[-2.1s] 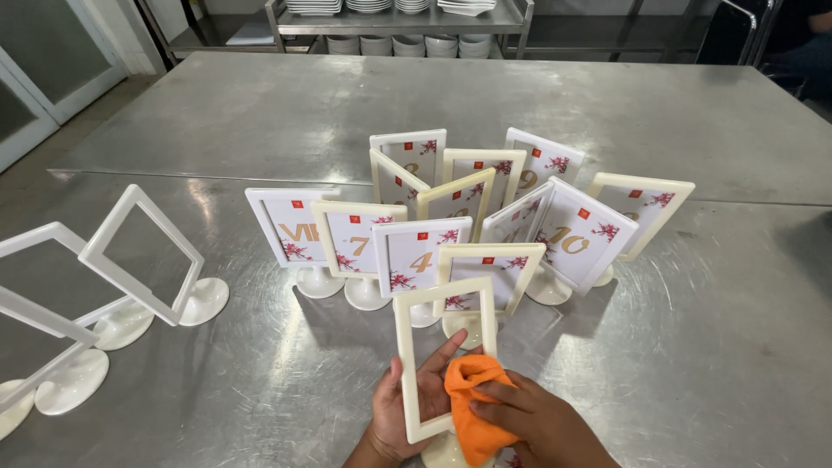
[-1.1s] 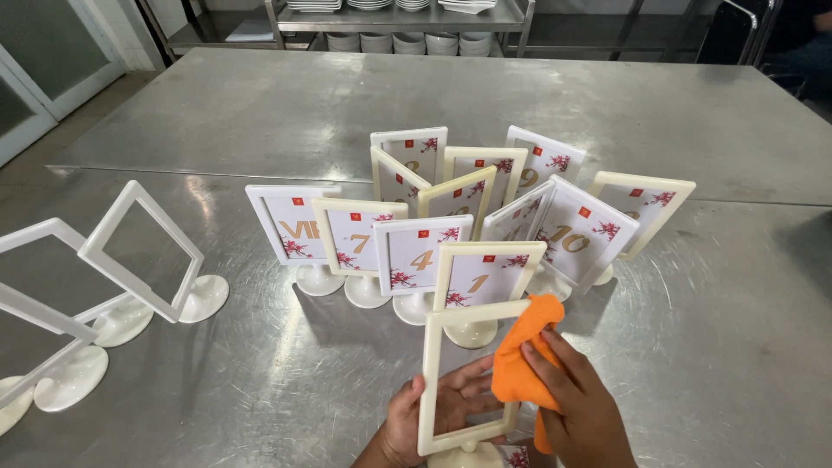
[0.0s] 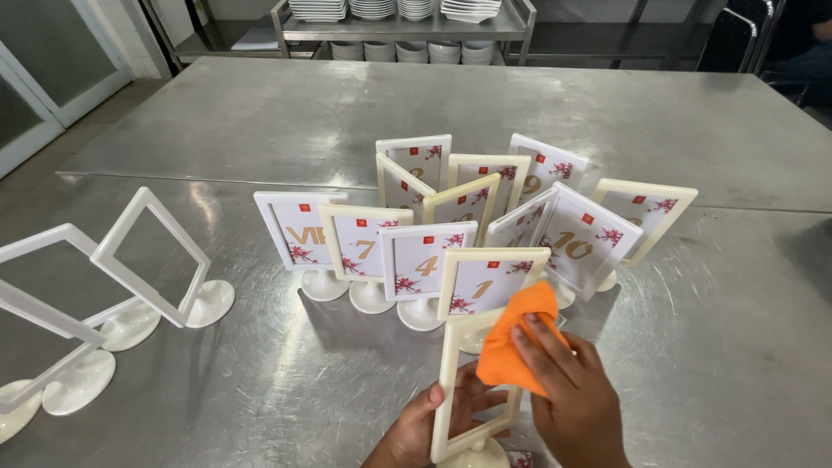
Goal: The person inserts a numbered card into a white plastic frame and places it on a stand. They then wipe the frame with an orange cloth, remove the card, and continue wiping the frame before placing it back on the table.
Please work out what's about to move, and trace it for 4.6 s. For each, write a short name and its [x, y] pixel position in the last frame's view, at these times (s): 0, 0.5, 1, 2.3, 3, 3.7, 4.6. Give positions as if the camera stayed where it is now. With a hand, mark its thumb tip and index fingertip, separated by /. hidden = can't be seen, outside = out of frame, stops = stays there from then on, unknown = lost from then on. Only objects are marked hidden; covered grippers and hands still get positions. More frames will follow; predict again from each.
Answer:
empty cream plastic frame stand: [481, 386] [496, 395] [498, 392] [500, 387] [496, 395] [499, 392] [464, 362]
orange cloth: [519, 342] [515, 350] [503, 380] [474, 390] [486, 385] [467, 398] [487, 423]
left hand: [439, 387]/[499, 357] [464, 398]/[521, 364] [474, 353]/[509, 352] [471, 384]/[492, 379] [444, 387]/[503, 376] [461, 385]/[491, 383] [413, 363]/[473, 332]
right hand: [554, 377]/[518, 333] [548, 382]/[519, 346] [515, 411]/[506, 368] [487, 421]/[474, 380] [508, 411]/[485, 386] [482, 440]/[464, 393] [497, 454]/[483, 417]

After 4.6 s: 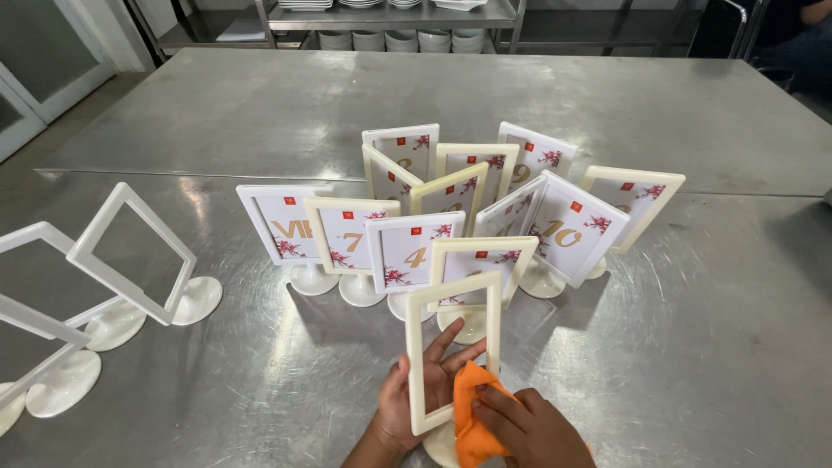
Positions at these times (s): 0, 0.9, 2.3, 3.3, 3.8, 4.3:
empty cream plastic frame stand: [454, 352] [448, 351] [459, 345] [450, 311] [481, 293] [485, 287]
orange cloth: [478, 412] [453, 430] [577, 389] stops
cream frame stand with number 1 card: [480, 272] [480, 272] [480, 272] [491, 260] [511, 246] [517, 244]
white frame stand with floral card: [510, 211] [510, 211] [510, 211] [514, 203] [518, 186] [521, 179]
left hand: [402, 355]/[463, 322] [395, 360]/[463, 325] [470, 415]/[421, 325] [461, 375]/[399, 328] [467, 362]/[423, 305] [453, 356]/[425, 300]
right hand: [488, 442]/[475, 406] [471, 447]/[451, 438] [473, 436]/[476, 410] [490, 395]/[494, 337] [504, 380]/[520, 323] [503, 379]/[526, 318]

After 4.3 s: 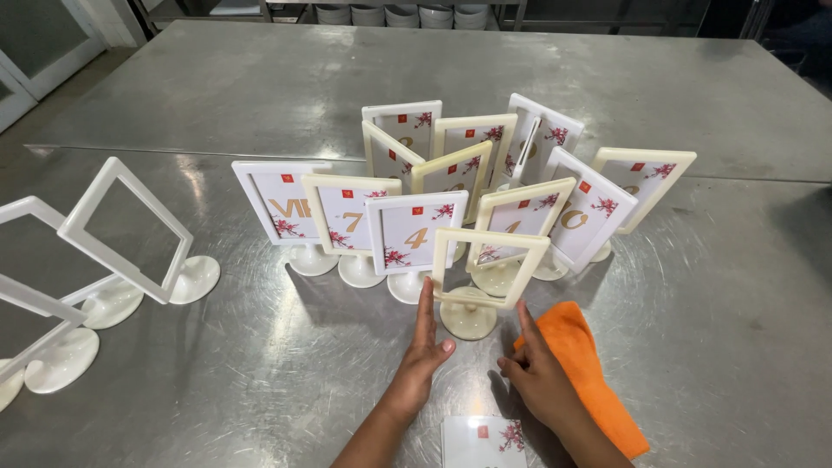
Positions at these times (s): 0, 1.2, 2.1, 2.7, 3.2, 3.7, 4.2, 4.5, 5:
orange cloth: [581, 373] [581, 373] [567, 356] [471, 378] [469, 397] [483, 393] [475, 387] [508, 347] [499, 354]
clear plastic sheet: hidden [500, 400] [469, 377] [468, 385] hidden hidden hidden [481, 385] [468, 372]
left hand: [452, 338]/[424, 281] [468, 366]/[524, 367] [424, 335]/[484, 319] [425, 342]/[494, 328] [451, 357]/[516, 349] [467, 370]/[519, 357] [446, 359]/[507, 349] [441, 348]/[509, 330] [426, 332]/[482, 315]
right hand: [501, 361]/[525, 301] [531, 372]/[526, 358] [577, 361]/[564, 326] [491, 413]/[468, 386] [491, 420]/[468, 398] [501, 414]/[483, 389] [500, 414]/[472, 390] [530, 391]/[502, 352] [522, 399]/[492, 363]

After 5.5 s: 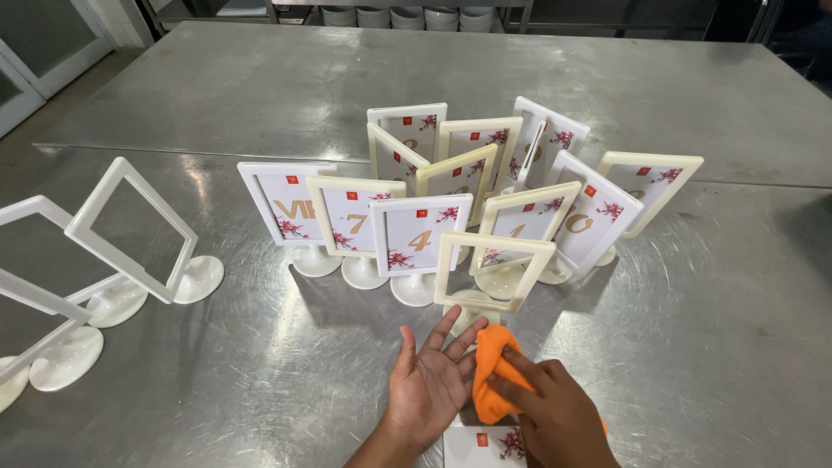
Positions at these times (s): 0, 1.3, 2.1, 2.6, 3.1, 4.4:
orange cloth: [497, 374] [477, 390] [531, 344] [502, 358] [473, 391] [502, 365]
clear plastic sheet: [449, 368] hidden [503, 395] [481, 388] hidden [467, 378]
left hand: [404, 325]/[462, 307] [446, 353]/[513, 348] [451, 363]/[520, 352] [443, 343]/[508, 336] [426, 339]/[486, 324] [422, 337]/[495, 325]
right hand: [523, 407]/[491, 384] [508, 412]/[474, 390] [548, 378]/[525, 347] [527, 400]/[499, 360] [506, 414]/[473, 397] [530, 401]/[499, 371]

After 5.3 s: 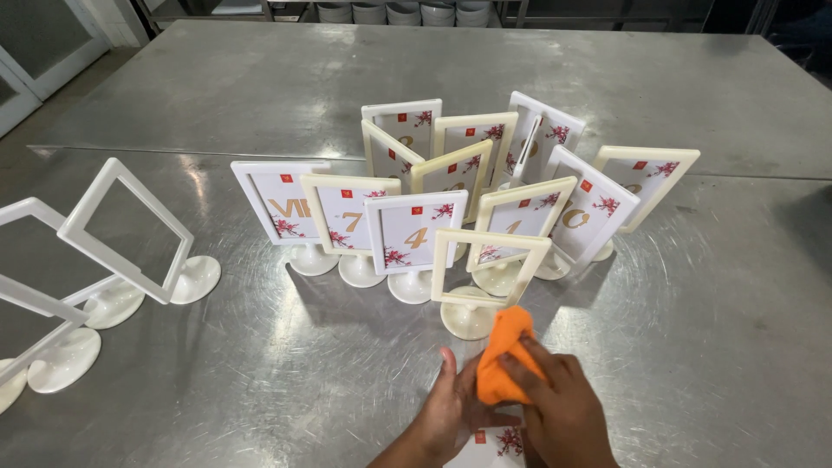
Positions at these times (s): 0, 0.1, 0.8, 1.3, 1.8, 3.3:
orange cloth: [504, 358] [525, 345] [477, 387] [466, 403] [554, 335] [533, 335]
clear plastic sheet: [484, 387] [494, 390] hidden hidden [459, 363] [468, 379]
left hand: [441, 348]/[512, 342] [448, 352]/[518, 343] [430, 343]/[507, 340] [426, 335]/[477, 315] [429, 335]/[459, 310] [420, 340]/[479, 321]
right hand: [533, 395]/[503, 362] [546, 385]/[520, 348] [513, 404]/[477, 386] [494, 419]/[463, 404] [562, 378]/[545, 337] [550, 376]/[538, 332]

